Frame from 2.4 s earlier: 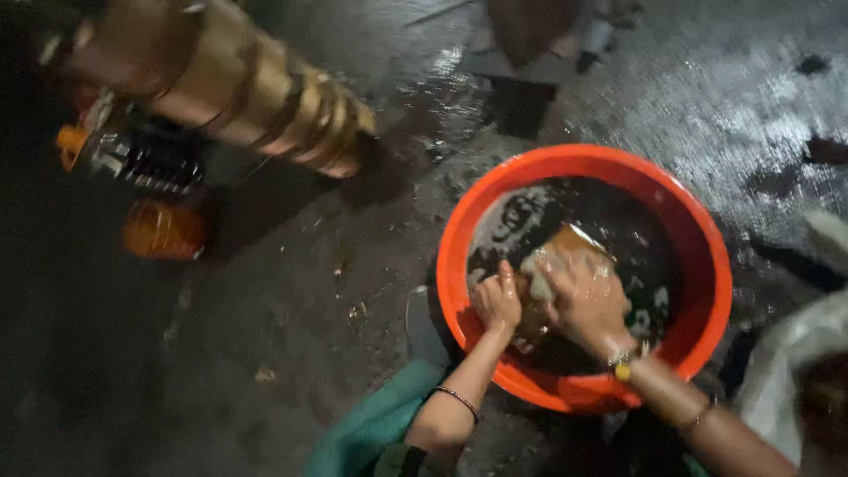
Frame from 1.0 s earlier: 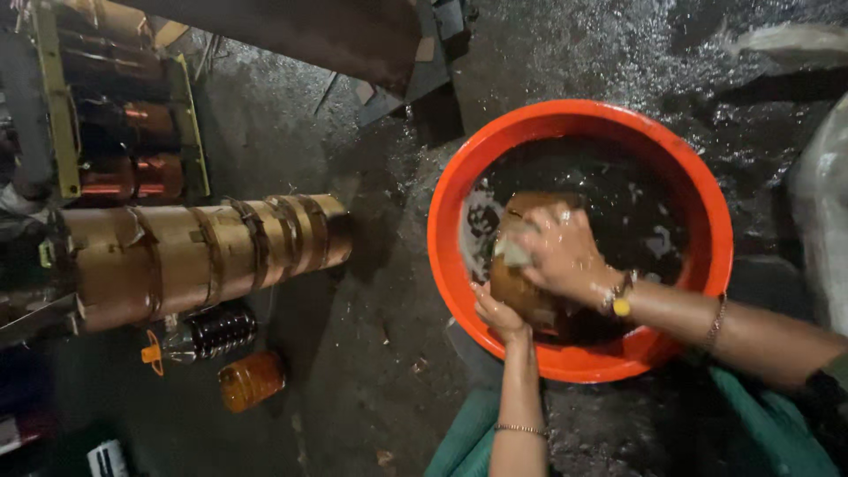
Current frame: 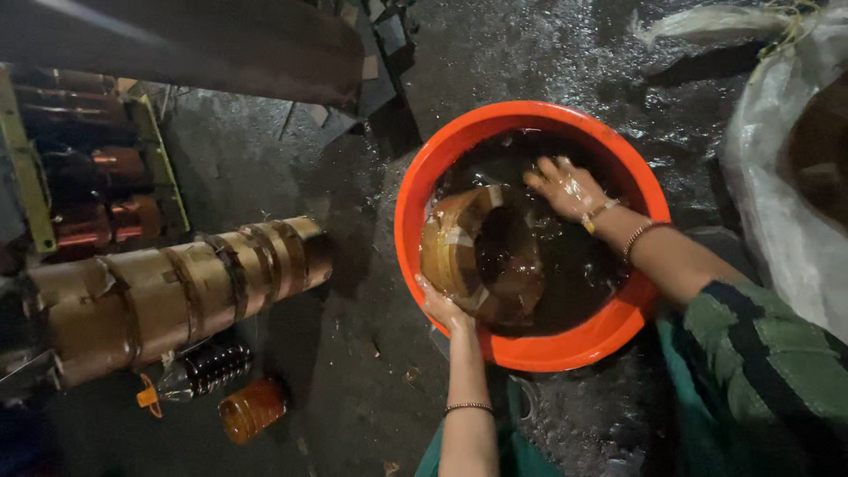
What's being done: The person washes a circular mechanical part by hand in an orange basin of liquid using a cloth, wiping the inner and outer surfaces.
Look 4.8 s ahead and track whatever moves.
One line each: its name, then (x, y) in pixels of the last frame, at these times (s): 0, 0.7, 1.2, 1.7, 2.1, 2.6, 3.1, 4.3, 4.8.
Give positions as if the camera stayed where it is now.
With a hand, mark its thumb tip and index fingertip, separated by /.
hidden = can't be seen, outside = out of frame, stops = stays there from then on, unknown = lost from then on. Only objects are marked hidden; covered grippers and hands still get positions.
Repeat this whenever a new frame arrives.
brown ring-shaped coil: (484, 256) (503, 231) (501, 243) (502, 250) (498, 248) (501, 249) (500, 241) (499, 260) (500, 268)
wet grey-white cloth: (556, 172) (474, 249) (456, 229) (467, 204) (479, 190) (521, 169) (467, 255) (475, 207) (489, 230)
left hand: (418, 279)/(441, 267) (461, 267)/(480, 248) (437, 270)/(467, 247) (454, 230)/(462, 245) (457, 233)/(469, 251) (453, 273)/(477, 274) (447, 260)/(467, 262) (440, 271)/(469, 267) (442, 254)/(469, 272)
right hand: (545, 192)/(533, 182) (485, 298)/(460, 275) (489, 259)/(473, 240) (479, 258)/(472, 226) (490, 233)/(481, 203) (502, 176)/(504, 166) (478, 294)/(467, 272) (478, 231)/(483, 218) (501, 252)/(490, 231)

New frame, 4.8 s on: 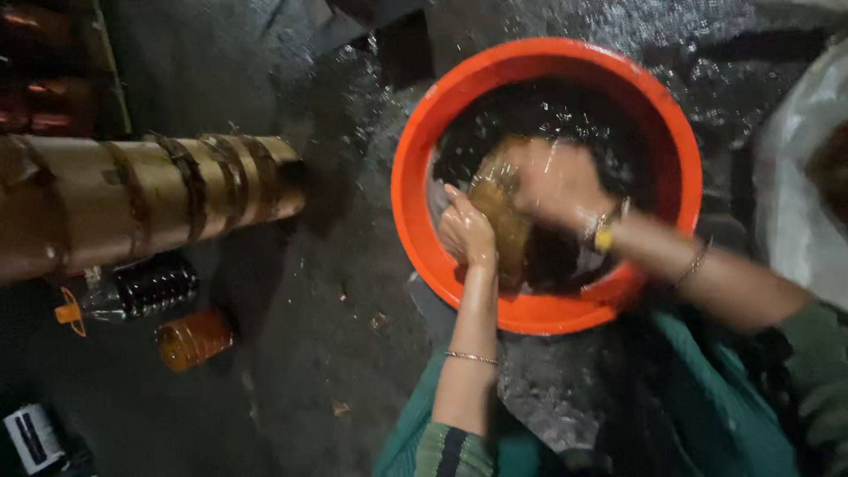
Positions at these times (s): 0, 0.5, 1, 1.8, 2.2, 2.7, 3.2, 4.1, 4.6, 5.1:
brown ring-shaped coil: (509, 215) (517, 219) (510, 221) (520, 200) (525, 198) (524, 189) (513, 202) (514, 200) (531, 188) (530, 182)
wet grey-white cloth: (510, 170) (497, 198) (493, 165) (488, 184) (595, 117) (518, 201) (535, 134) (533, 134) (495, 188) (492, 190)
left hand: (448, 187)/(470, 214) (448, 190)/(469, 219) (447, 193)/(454, 204) (448, 199)/(467, 200) (459, 229)/(482, 216) (457, 200)/(482, 225) (461, 220)/(484, 240) (467, 249)/(480, 230) (455, 223)/(488, 212) (466, 213)/(485, 231)
right hand: (519, 197)/(510, 171) (502, 210)/(504, 192) (487, 179)/(495, 162) (493, 193)/(498, 188) (571, 85)/(568, 75) (512, 227)/(501, 210) (519, 132)/(521, 116) (517, 123)/(526, 108) (506, 214)/(492, 186) (489, 205)/(498, 190)

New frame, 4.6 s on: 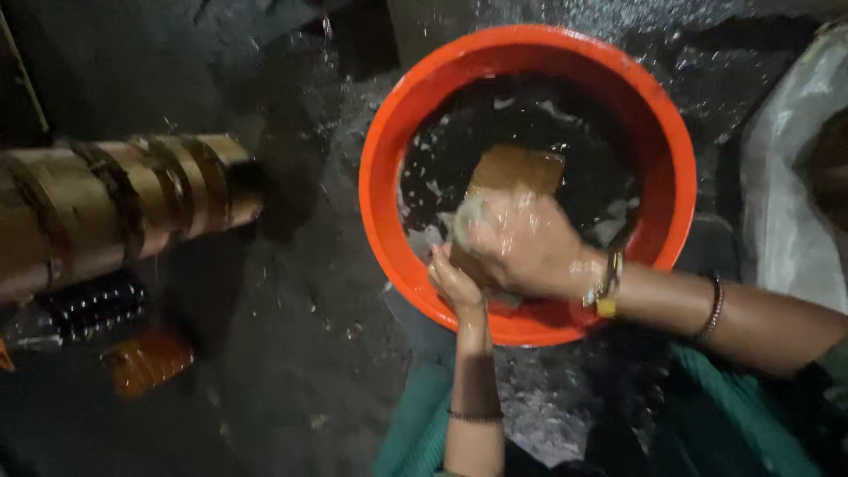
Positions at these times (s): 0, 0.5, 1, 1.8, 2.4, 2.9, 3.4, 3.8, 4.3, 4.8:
brown ring-shaped coil: (510, 212) (508, 204) (493, 224) (504, 215) (513, 199) (506, 220) (501, 215) (503, 206) (507, 202) (491, 204)
wet grey-white cloth: (474, 219) (471, 221) (516, 183) (462, 238) (466, 211) (519, 163) (496, 178) (494, 251) (503, 193) (606, 146)
left hand: (432, 247)/(465, 232) (444, 234)/(463, 248) (438, 238)/(459, 254) (439, 238)/(454, 236) (441, 258)/(461, 234) (437, 246)/(458, 235) (438, 233)/(462, 236) (440, 225)/(454, 249) (430, 229)/(432, 223) (405, 208)/(434, 223)
right hand: (486, 245)/(470, 217) (469, 237)/(477, 220) (506, 177)/(515, 158) (461, 249)/(458, 232) (475, 242)/(473, 223) (507, 164)/(511, 142) (501, 203)/(499, 175) (494, 266)/(495, 257) (513, 219)/(514, 191) (581, 179)/(578, 154)

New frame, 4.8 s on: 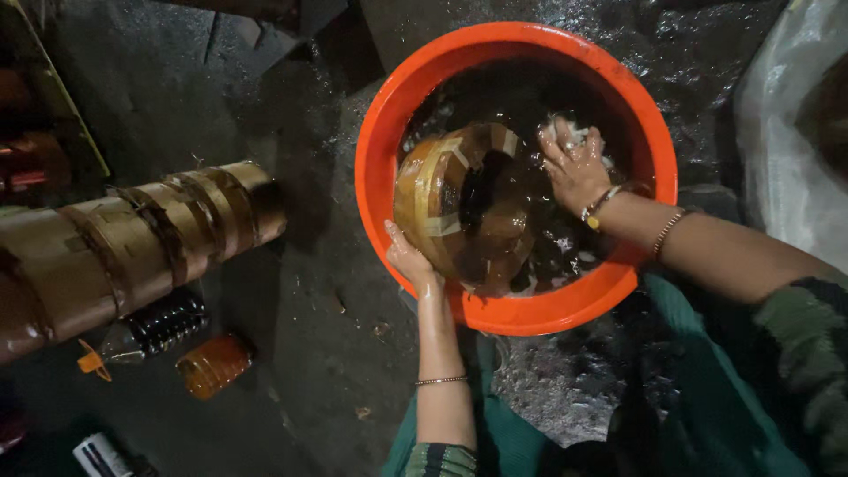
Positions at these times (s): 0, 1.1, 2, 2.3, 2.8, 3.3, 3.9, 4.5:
brown ring-shaped coil: (466, 208) (472, 197) (469, 179) (475, 208) (475, 194) (463, 198) (455, 213) (457, 213)
wet grey-white cloth: (567, 135) hidden (509, 217) (526, 252) (545, 164) (508, 193) (543, 177) (570, 145)
left hand: (386, 224)/(416, 234) (407, 196)/(431, 220) (433, 256)/(432, 242) (425, 208)/(448, 214) (421, 161)/(428, 195) (408, 163)/(424, 207) (371, 199)/(398, 211) (371, 214)/(399, 218)
right hand: (550, 170)/(543, 147) (497, 181)/(497, 181) (495, 169)/(481, 190) (490, 214)/(489, 231) (506, 191)/(516, 188) (498, 196)/(501, 193) (556, 185)/(547, 161) (518, 177)/(486, 138)

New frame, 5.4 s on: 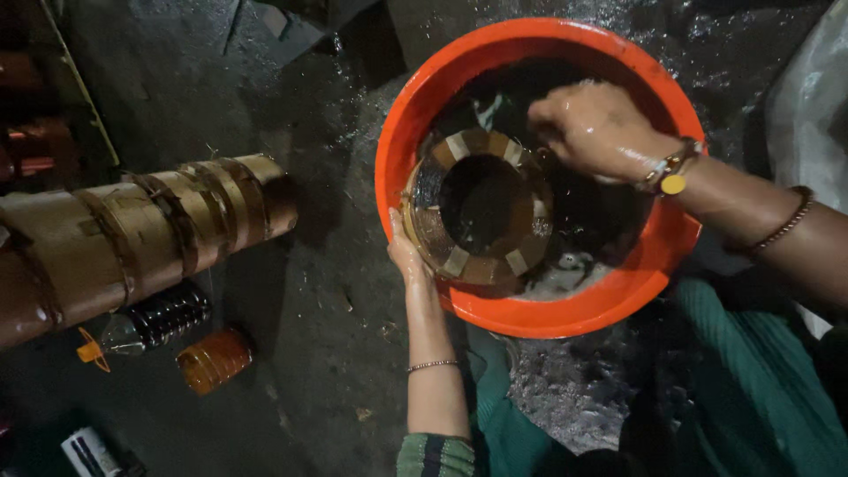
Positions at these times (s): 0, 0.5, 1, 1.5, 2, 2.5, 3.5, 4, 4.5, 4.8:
brown ring-shaped coil: (477, 207) (480, 206) (487, 201) (488, 196) (504, 190) (500, 192) (497, 177) (507, 205) (518, 203) (503, 195)
wet grey-white cloth: (583, 156) (565, 146) (549, 138) (538, 237) hidden hidden hidden (568, 249) hidden hidden
left hand: (388, 211)/(414, 211) (393, 204)/(420, 212) (396, 198)/(427, 214) (436, 175)/(462, 215) (461, 156)/(474, 205) (457, 144)/(471, 191) (479, 253)/(482, 239) (486, 241)/(457, 215) (493, 254)/(472, 227) (491, 280)/(491, 251)
right hand: (550, 138)/(541, 125) (570, 134)/(559, 117) (566, 151)/(546, 116) (513, 230)/(511, 225) (542, 170)/(554, 171) (518, 215)/(519, 219) (534, 199)/(539, 194) (507, 234)/(496, 233) (536, 197)/(537, 200) (548, 198)/(547, 191)

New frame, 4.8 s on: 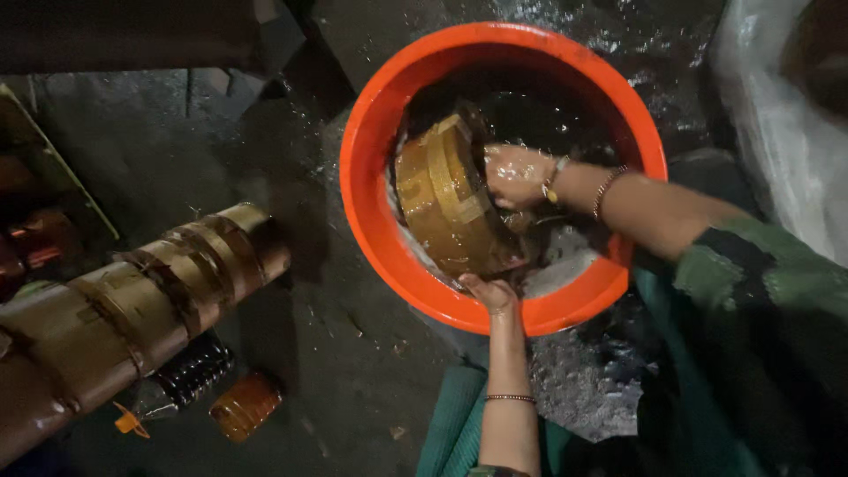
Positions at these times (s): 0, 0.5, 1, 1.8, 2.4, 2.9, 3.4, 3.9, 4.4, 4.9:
brown ring-shaped coil: (458, 199) (451, 194) (456, 195) (466, 206) (455, 183) (437, 191) (475, 138) (450, 170) (445, 164) (454, 157)
wet grey-white cloth: hidden hidden (447, 224) (459, 213) (471, 207) hidden hidden hidden hidden hidden
left hand: (460, 281)/(459, 254) (394, 248)/(408, 224) (424, 259)/(444, 228) (454, 272)/(460, 248) (433, 223)/(450, 200) (374, 147)/(380, 144) (408, 184)/(420, 162) (412, 187)/(424, 161) stops
right hand: (499, 195)/(498, 188) (461, 212)/(456, 208) (449, 234)/(455, 226) (471, 225)/(467, 212) (488, 216)/(478, 205) (416, 202)/(432, 185) (487, 161)/(453, 110) (431, 202)/(409, 189) (392, 170)/(399, 164) (388, 180)/(398, 173)

